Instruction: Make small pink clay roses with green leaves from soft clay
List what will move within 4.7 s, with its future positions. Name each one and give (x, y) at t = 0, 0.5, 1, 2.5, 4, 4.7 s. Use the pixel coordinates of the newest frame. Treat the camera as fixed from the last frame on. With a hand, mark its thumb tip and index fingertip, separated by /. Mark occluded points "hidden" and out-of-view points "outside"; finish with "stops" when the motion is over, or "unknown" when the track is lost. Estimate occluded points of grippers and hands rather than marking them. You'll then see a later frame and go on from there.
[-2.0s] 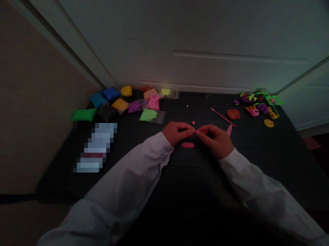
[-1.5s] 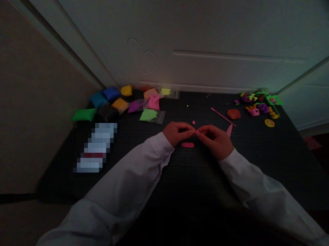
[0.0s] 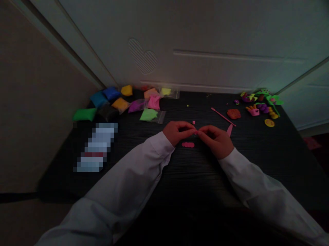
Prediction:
small pink clay petal: (197, 132) (198, 129) (197, 130) (199, 131) (195, 145) (196, 144)
left hand: (196, 132)/(197, 132) (196, 131)/(197, 129) (197, 134)/(196, 133) (197, 133)/(196, 133) (193, 127)/(195, 128) (187, 135)/(193, 137)
right hand: (199, 134)/(198, 134) (199, 133)/(198, 132) (198, 133)/(198, 133) (200, 132)/(199, 132) (198, 143)/(197, 143) (198, 143)/(197, 142)

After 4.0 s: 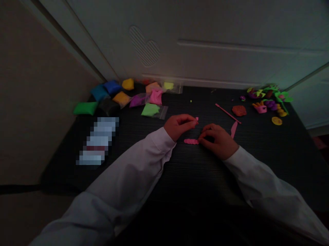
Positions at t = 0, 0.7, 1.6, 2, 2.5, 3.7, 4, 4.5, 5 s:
left hand: (197, 123)/(198, 124) (190, 131)/(196, 133) (188, 145)/(196, 142) (188, 143)/(195, 142) (188, 144)/(192, 145) (192, 147)/(198, 142) (181, 130)/(187, 129) (185, 139)/(189, 139) (192, 154)/(197, 140)
right hand: (201, 140)/(200, 140) (201, 140)/(200, 139) (202, 139)/(200, 140) (202, 139)/(200, 139) (201, 140)/(199, 140) (203, 135)/(202, 135) (203, 137)/(199, 135) (204, 142)/(197, 135) (205, 152)/(199, 143)

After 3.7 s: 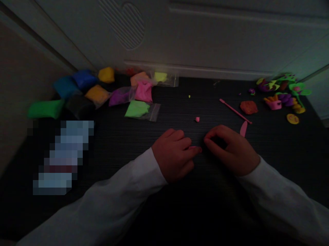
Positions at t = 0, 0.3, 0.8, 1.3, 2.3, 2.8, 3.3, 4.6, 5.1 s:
left hand: (194, 158)/(201, 150) (179, 137)/(186, 135) (184, 150)/(190, 148) (194, 168)/(199, 149) (193, 166)/(199, 150) (193, 164)/(200, 151) (193, 165)/(200, 151) (193, 164)/(198, 152) (193, 163)/(197, 152)
right hand: (207, 142)/(206, 142) (208, 145)/(203, 142) (209, 151)/(200, 142) (212, 164)/(202, 151) (209, 165)/(200, 150) (211, 163)/(202, 151) (208, 164)/(200, 151) stops

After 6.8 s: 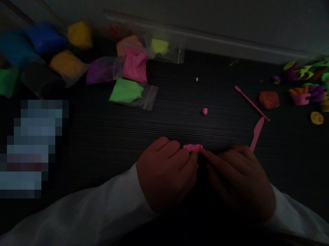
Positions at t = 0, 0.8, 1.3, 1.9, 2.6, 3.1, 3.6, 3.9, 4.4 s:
left hand: (195, 169)/(199, 155) (195, 168)/(198, 154) (196, 168)/(198, 155) (195, 168)/(197, 154) (195, 167)/(198, 152) (195, 166)/(196, 152) (194, 166)/(193, 156) (191, 163)/(189, 156) (190, 163)/(186, 156)
right hand: (210, 171)/(201, 152) (210, 169)/(202, 154) (207, 171)/(199, 154) (207, 172)/(198, 154) (208, 171)/(200, 154) (207, 170)/(198, 153) (204, 171)/(196, 152) (203, 172)/(194, 152) (201, 173)/(191, 152)

